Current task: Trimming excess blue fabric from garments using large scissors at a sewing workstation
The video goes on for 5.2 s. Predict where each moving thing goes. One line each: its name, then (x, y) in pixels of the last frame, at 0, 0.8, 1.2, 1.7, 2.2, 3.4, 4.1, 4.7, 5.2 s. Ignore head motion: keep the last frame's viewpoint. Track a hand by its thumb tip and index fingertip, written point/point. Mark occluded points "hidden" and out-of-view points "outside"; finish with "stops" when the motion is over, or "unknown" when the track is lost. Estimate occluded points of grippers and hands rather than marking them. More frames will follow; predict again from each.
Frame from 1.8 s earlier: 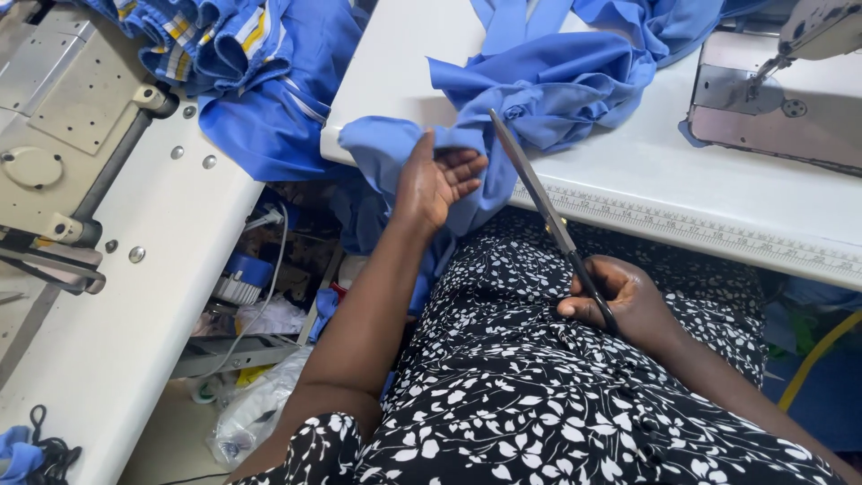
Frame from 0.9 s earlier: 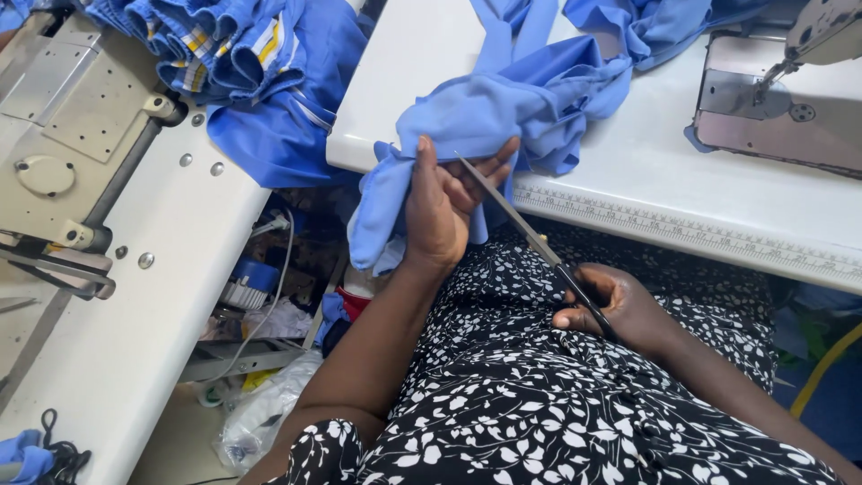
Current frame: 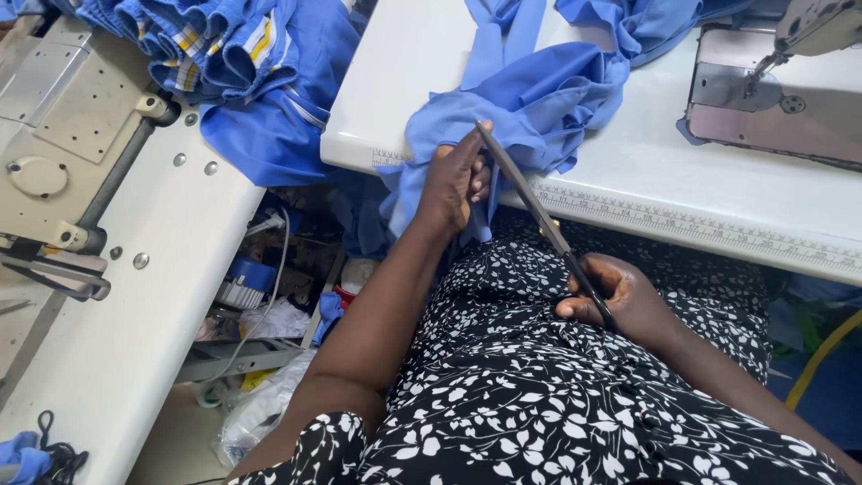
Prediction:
large black-handled scissors: (552, 233) (547, 229) (547, 231) (546, 230) (556, 225) (536, 238) (552, 234) (552, 230) (555, 226)
light blue garment: (478, 121) (462, 118) (462, 117) (463, 122) (464, 131) (462, 119) (458, 131) (441, 127) (422, 130)
left hand: (489, 120)/(483, 163) (442, 135)/(476, 117) (445, 139)/(477, 118) (451, 145)/(478, 121) (472, 109)/(496, 141) (429, 137)/(490, 138) (459, 120)/(501, 122) (453, 141)/(498, 121) (432, 133)/(457, 128)
right hand: (554, 316)/(568, 296) (557, 310)/(568, 295) (554, 308)/(567, 296) (548, 303)/(567, 302) (556, 307)/(570, 293) (546, 311)/(564, 302) (557, 313)/(571, 299) (556, 301)/(569, 296) (555, 297)/(573, 300)

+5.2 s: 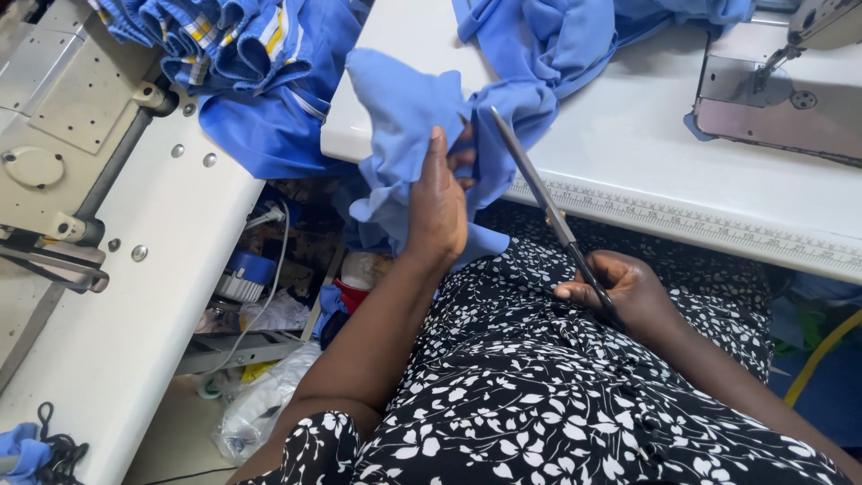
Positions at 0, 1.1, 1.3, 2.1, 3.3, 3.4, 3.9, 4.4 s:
large black-handled scissors: (559, 224) (540, 241) (542, 239) (540, 248) (551, 237) (543, 241) (547, 233) (556, 229)
light blue garment: (424, 124) (418, 140) (431, 131) (433, 119) (419, 122) (381, 120) (416, 132) (415, 160)
left hand: (434, 128)/(459, 122) (380, 139)/(400, 143) (398, 123)/(463, 138) (383, 121)/(484, 111) (398, 105)/(443, 116) (385, 103)/(441, 87) (428, 131)/(486, 118) (433, 118)/(446, 153)
right hand: (558, 296)/(576, 299) (549, 324)/(565, 296) (553, 317)/(568, 295) (554, 326)/(570, 311) (557, 318)/(573, 296) (555, 315)/(572, 302) (554, 309)/(568, 296) (553, 303)/(570, 296)

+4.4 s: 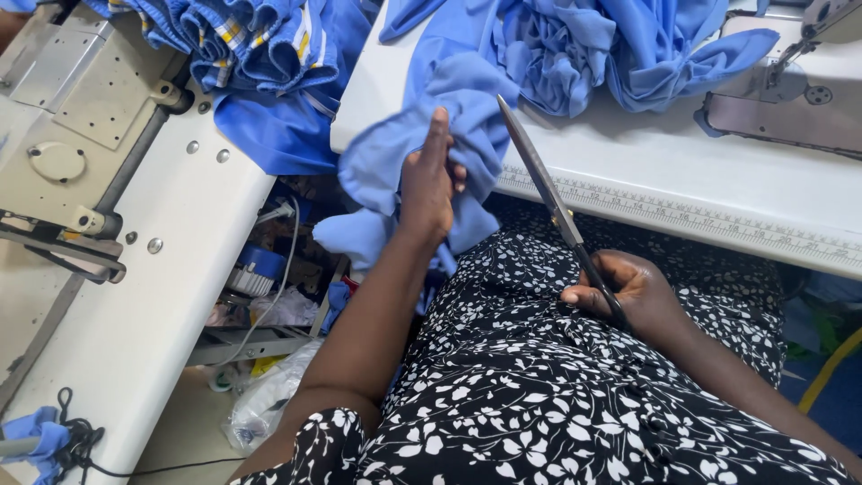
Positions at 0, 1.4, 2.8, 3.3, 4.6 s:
large black-handled scissors: (566, 225) (593, 76) (807, 168) (745, 168) outside
light blue garment: (424, 155) (506, 212) (602, 242) (583, 241) (573, 256)
blue fabric offcut: (409, 16) (409, 16) outside (490, 18) outside
left hand: (442, 113)/(456, 148) (416, 195)/(418, 201) (428, 4)/(433, 18) (474, 99)/(463, 101) (728, 218)/(735, 178)
right hand: (562, 299)/(579, 293) (596, 166)/(619, 155) (752, 248)/(767, 244) (726, 250)/(738, 233) (849, 319)/outside

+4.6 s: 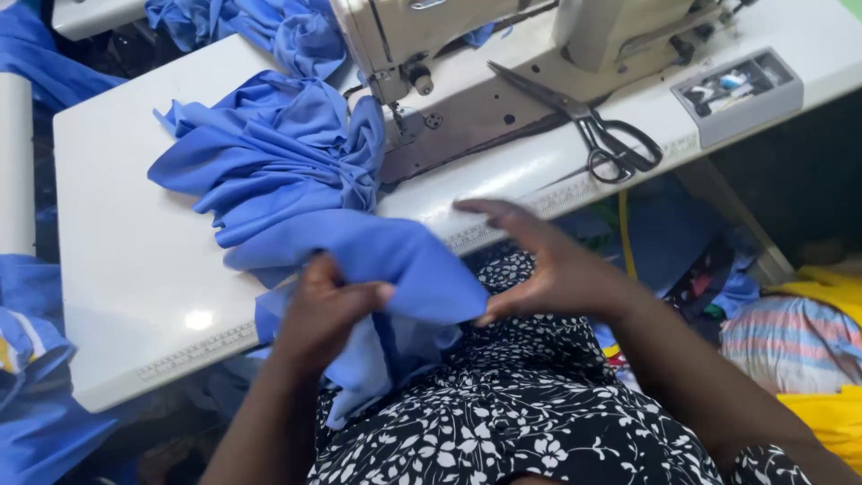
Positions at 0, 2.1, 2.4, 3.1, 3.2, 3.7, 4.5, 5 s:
light blue garment: (384, 350) (384, 350) (384, 350) (365, 336) (352, 335) (312, 351) (360, 322) (326, 344)
left hand: (392, 294)/(377, 261) (281, 276)/(269, 278) (272, 279)/(256, 271) (278, 384)/(275, 369) (196, 416)/(203, 408) (119, 371)/(131, 357) (304, 353)/(329, 355) (203, 387)/(233, 398)

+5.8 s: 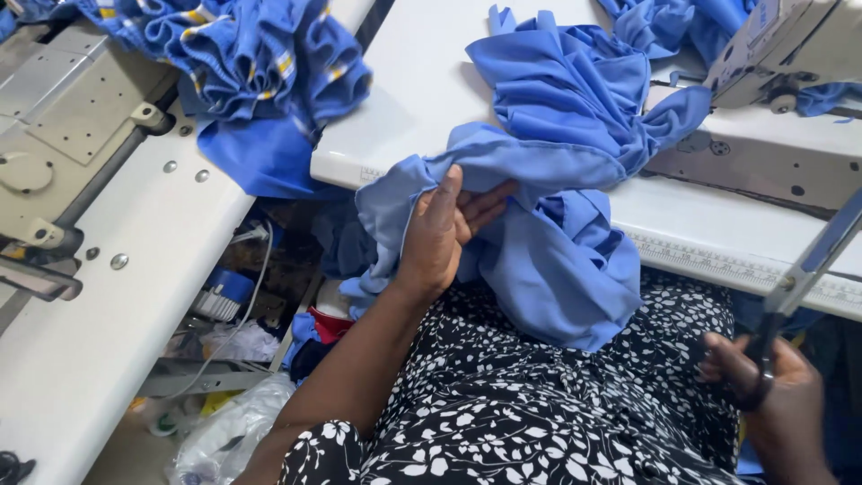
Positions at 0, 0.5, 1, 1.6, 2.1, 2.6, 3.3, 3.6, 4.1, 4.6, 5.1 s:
large black-handled scissors: (792, 286) (527, 265) (495, 218) (527, 217) (551, 230) (556, 239) (525, 230) (576, 198) (574, 149) (576, 219) (527, 247)
light blue garment: (532, 229) (515, 202) (506, 198) (500, 214) (444, 195) (473, 180) (462, 180) (451, 181) (477, 215) (483, 193) (464, 187)
left hand: (457, 169)/(471, 202) (429, 146)/(477, 136) (418, 140)/(472, 134) (492, 177)/(486, 191) (419, 129)/(440, 143) (432, 129)/(481, 133) (438, 139)/(489, 139) (420, 139)/(465, 141) (477, 179)/(484, 201) (457, 150)/(463, 156) (437, 144)/(476, 139)
right hand: (710, 341)/(728, 350) (561, 346)/(571, 335) (531, 315)/(551, 313) (548, 319)/(559, 310) (545, 334)/(560, 318) (540, 333)/(560, 320) (534, 319)/(553, 318) (538, 283)/(561, 244) (560, 226)/(572, 204) (571, 317)/(575, 299) (552, 332)/(565, 327)

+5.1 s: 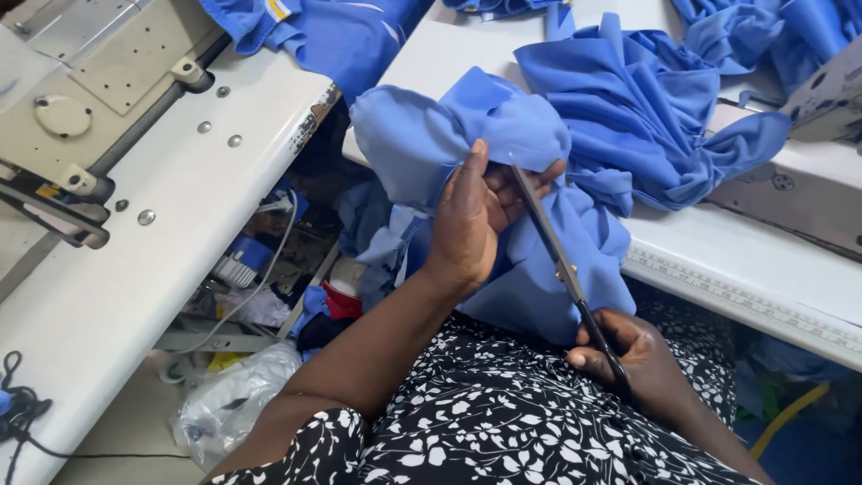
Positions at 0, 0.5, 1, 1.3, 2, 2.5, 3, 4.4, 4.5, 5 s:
large black-handled scissors: (567, 275) (559, 270) (589, 268) (578, 271) (566, 268) (567, 272) (561, 130) (569, 293) (567, 287) (560, 275)
light blue garment: (498, 189) (495, 190) (506, 237) (499, 235) (496, 190) (482, 190) (510, 183) (495, 174) stops
bunched blue garment: (633, 115) (633, 115) (633, 115) (633, 115) (633, 115) (633, 115) (637, 108) (638, 168) stops
left hand: (481, 143)/(522, 142) (479, 151)/(535, 151) (510, 168)/(508, 204) (501, 161)/(517, 189) (493, 146)/(527, 145) (477, 145)/(507, 143) (454, 145)/(481, 154) (454, 134)/(519, 127) (451, 134)/(517, 126) (458, 139)/(526, 147)
right hand: (569, 353)/(583, 349) (554, 346)/(575, 348) (575, 349)/(584, 335) (569, 352)/(579, 339) (561, 345)/(578, 343) (558, 342)/(580, 351) (565, 210)/(571, 189) (577, 373)/(582, 362) (573, 367)/(583, 359) (561, 350)/(579, 344)

